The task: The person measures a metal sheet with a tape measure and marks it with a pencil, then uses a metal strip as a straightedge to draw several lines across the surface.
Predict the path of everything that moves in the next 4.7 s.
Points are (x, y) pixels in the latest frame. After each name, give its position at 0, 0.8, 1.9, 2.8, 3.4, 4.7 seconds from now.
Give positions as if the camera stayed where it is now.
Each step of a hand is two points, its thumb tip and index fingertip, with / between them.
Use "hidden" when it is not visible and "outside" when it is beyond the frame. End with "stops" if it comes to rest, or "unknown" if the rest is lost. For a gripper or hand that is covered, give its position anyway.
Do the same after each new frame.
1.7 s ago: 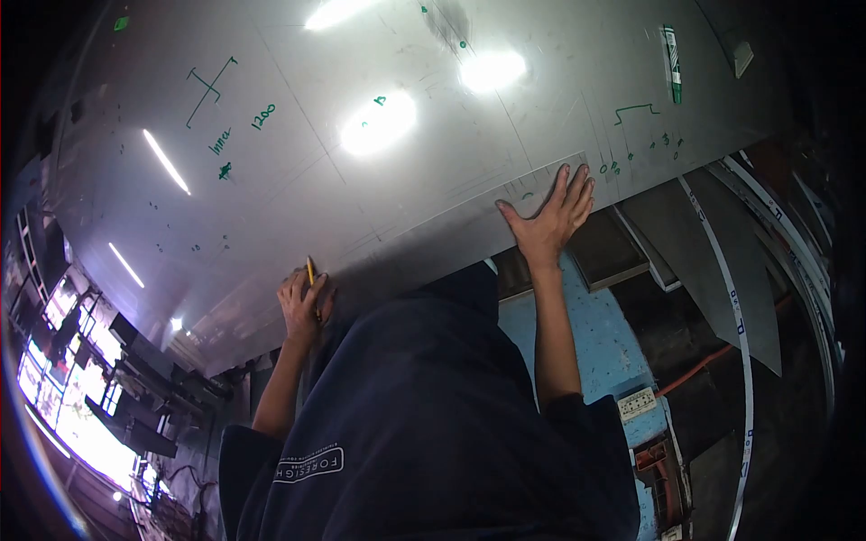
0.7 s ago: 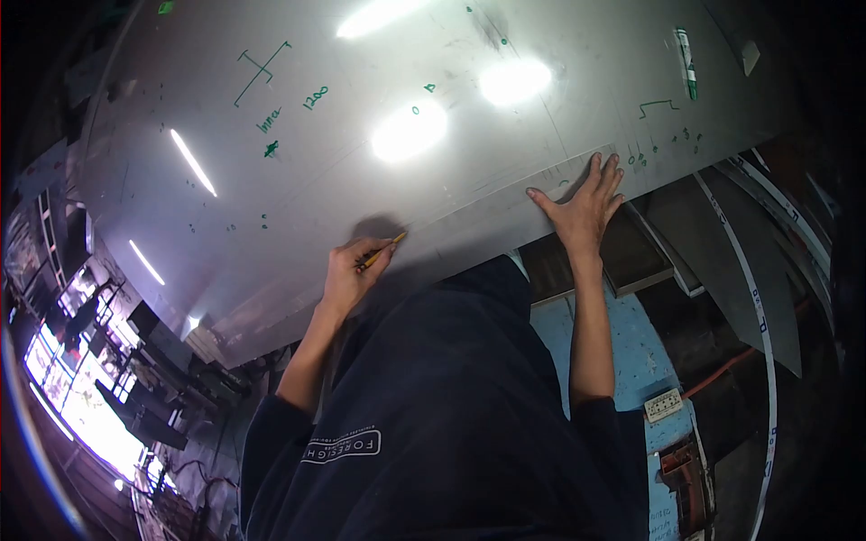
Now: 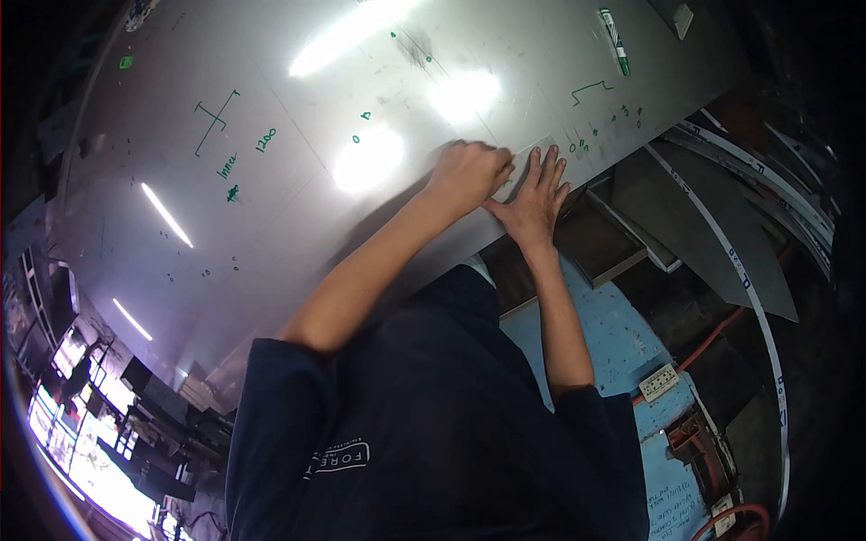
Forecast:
yellow pencil: (398, 237) (313, 313) (308, 311) stops
long metal straightedge strip: (395, 253) (388, 277) (396, 271) (395, 261) stops
left hand: (504, 172)/(492, 168) (338, 324)/(323, 309) (334, 323)/(320, 306) stops

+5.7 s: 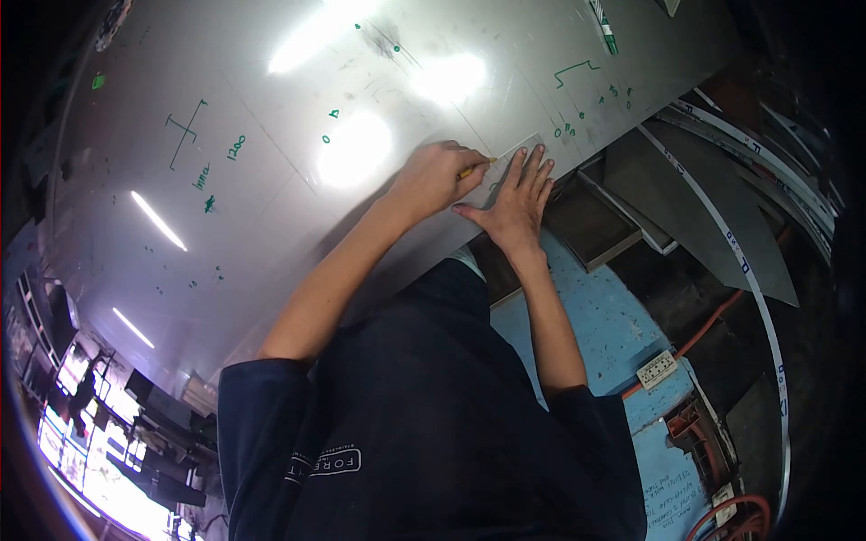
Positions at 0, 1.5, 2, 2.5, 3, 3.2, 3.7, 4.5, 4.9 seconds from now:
yellow pencil: (472, 169) (279, 334) (286, 338) (284, 336) (307, 319) stops
long metal straightedge strip: hidden (357, 297) (354, 298) (360, 291) (377, 277) stops
left hand: (483, 171)/(485, 162) (306, 342)/(287, 330) (310, 345)/(295, 337) (310, 347)/(294, 336) (328, 329)/(317, 313) (328, 328)/(317, 312) unknown

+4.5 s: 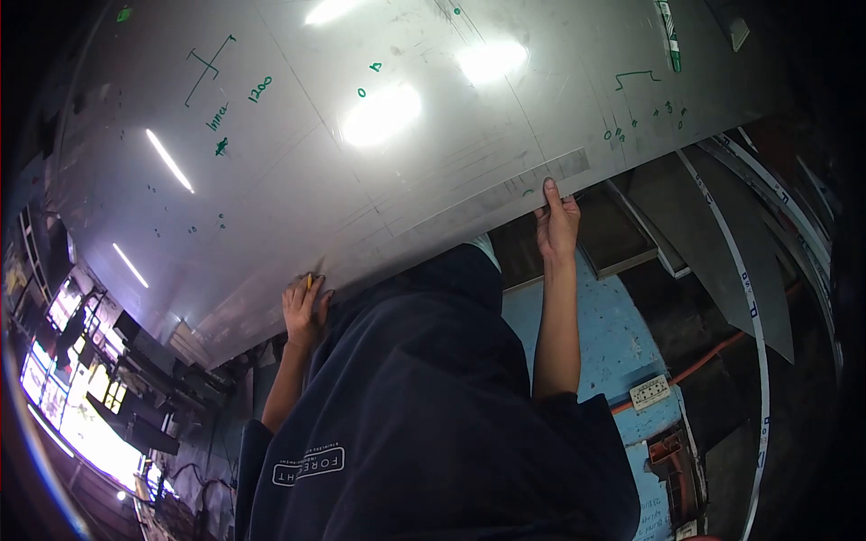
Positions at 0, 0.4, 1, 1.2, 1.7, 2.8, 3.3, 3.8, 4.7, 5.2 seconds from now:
yellow pencil: (309, 283) (308, 282) (309, 282) (309, 282) (310, 281) hidden (434, 218) (332, 261) (241, 385) (381, 348)
long metal straightedge strip: (396, 245) (396, 244) (395, 245) (394, 247) (389, 247) (388, 259) (382, 264) (379, 250) (412, 231) (441, 216)
left hand: (329, 294)/(320, 278) (328, 294)/(319, 277) (326, 294)/(319, 277) (326, 296)/(319, 278) (328, 294)/(319, 277) (519, 188)/(514, 177) (454, 221)/(449, 210) (349, 266)/(349, 246) (222, 376)/(231, 358) (370, 331)/(379, 324)
right hand: (548, 184)/(549, 180) (549, 182)/(550, 180) (549, 182)/(552, 180) (548, 183)/(551, 182) (469, 218)/(553, 190) (452, 222)/(533, 185) (452, 220)/(534, 182) (456, 233)/(464, 217) unknown

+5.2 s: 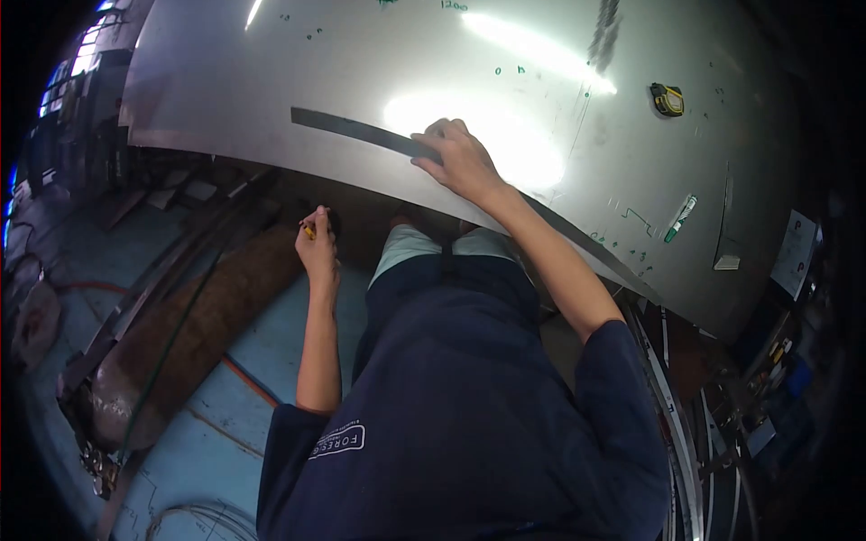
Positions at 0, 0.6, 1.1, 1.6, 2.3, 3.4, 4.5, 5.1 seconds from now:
yellow pencil: (310, 231) (387, 207) (400, 216) stops
long metal straightedge strip: (474, 170) (487, 192) (492, 211) (483, 210) (487, 214) (479, 209) (483, 212) (461, 196)
left hand: (319, 208)/(328, 213) (385, 172)/(384, 181) (411, 184)/(403, 193) (409, 192)/(398, 202) (407, 193)/(399, 202) (407, 191)/(406, 200) stops
right hand: (420, 154)/(420, 132) (557, 243)/(558, 217) (543, 243)/(541, 221) (558, 252)/(549, 254) (562, 251)/(556, 254) (563, 251)/(559, 255) (562, 252)/(556, 256) (475, 212)/(446, 194)

